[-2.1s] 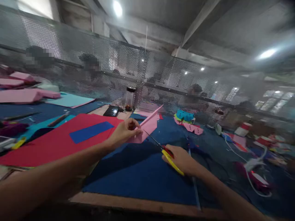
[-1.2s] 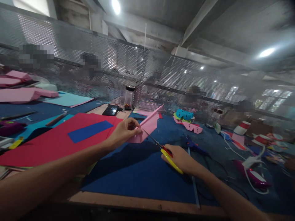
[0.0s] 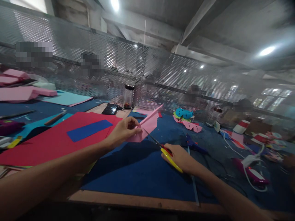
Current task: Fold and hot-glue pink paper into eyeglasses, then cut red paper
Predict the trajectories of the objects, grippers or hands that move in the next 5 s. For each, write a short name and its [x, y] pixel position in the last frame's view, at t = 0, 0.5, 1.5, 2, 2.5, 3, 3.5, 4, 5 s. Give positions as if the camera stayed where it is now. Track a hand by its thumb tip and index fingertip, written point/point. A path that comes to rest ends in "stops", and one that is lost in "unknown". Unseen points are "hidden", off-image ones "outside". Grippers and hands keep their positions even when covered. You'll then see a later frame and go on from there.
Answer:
folded pink paper: [147, 126] [147, 127] [146, 128] [144, 125] [146, 136] [148, 151] [147, 158] [147, 160] [149, 159]
scissors with red and yellow handles: [165, 151] [165, 151] [165, 150] [178, 144] [168, 131] [170, 133] stops
left hand: [143, 129]/[138, 126] [143, 130]/[139, 127] [143, 131]/[139, 125] [141, 129]/[139, 122] [144, 139]/[143, 134] [146, 152]/[146, 147] [146, 151]/[146, 152] [145, 150]/[147, 152] [147, 157]/[150, 160]
right hand: [162, 154]/[165, 156] [163, 153]/[166, 157] [162, 154]/[166, 154] [172, 149]/[177, 148] [168, 132]/[170, 131] [163, 135]/[161, 135] [156, 148]/[158, 150] [155, 150]/[158, 152] [153, 151]/[155, 150]

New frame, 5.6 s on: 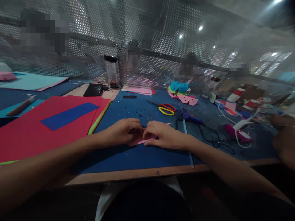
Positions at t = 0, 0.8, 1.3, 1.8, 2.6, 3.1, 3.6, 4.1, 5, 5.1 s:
left hand: [135, 134]/[143, 137] [141, 137]/[143, 138] [142, 133]/[142, 136] [136, 133]/[144, 133] [139, 133]/[144, 132] stops
right hand: [145, 145]/[145, 141] [147, 136]/[150, 137] [147, 133]/[148, 134] [149, 134]/[150, 136] [149, 136]/[151, 138] stops

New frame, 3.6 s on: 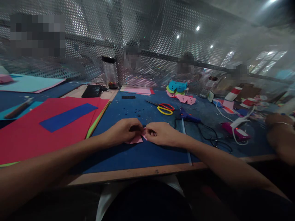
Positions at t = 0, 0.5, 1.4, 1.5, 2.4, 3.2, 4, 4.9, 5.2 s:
right hand: [148, 136]/[150, 138] [148, 136]/[150, 137] [148, 136]/[150, 137] [148, 137]/[150, 137] [148, 137]/[149, 137] [145, 136]/[142, 136] [151, 138]/[146, 141] [153, 137]/[147, 140] [152, 137]/[144, 138]

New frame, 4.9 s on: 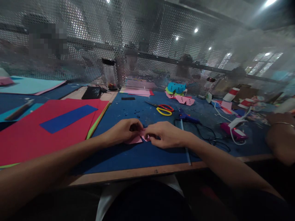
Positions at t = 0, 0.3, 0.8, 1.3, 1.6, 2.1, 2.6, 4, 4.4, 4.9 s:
folded pink paper: [141, 136] [141, 138] [142, 136] [142, 138] [142, 138] [142, 136] [142, 136] [149, 133] stops
left hand: [142, 132]/[142, 131] [142, 132]/[142, 131] [143, 132]/[142, 131] [142, 132]/[142, 131] [142, 132]/[142, 131] [142, 132]/[142, 131] [142, 132]/[142, 131] [144, 140]/[146, 133] [143, 135]/[144, 134] [141, 134]/[142, 136]
right hand: [153, 138]/[147, 141] [151, 137]/[143, 139] [153, 137]/[148, 141] [150, 137]/[141, 137] [151, 138]/[141, 138] [153, 137]/[146, 141] [153, 138]/[146, 140] [156, 127]/[156, 128] [155, 126]/[156, 128] [152, 128]/[155, 129]

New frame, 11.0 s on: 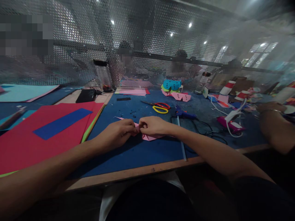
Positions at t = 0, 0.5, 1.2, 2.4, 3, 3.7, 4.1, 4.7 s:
left hand: [130, 131]/[136, 136] [130, 131]/[136, 136] [132, 131]/[136, 137] [129, 133]/[136, 137] [129, 134]/[138, 137] [129, 135]/[143, 137] stops

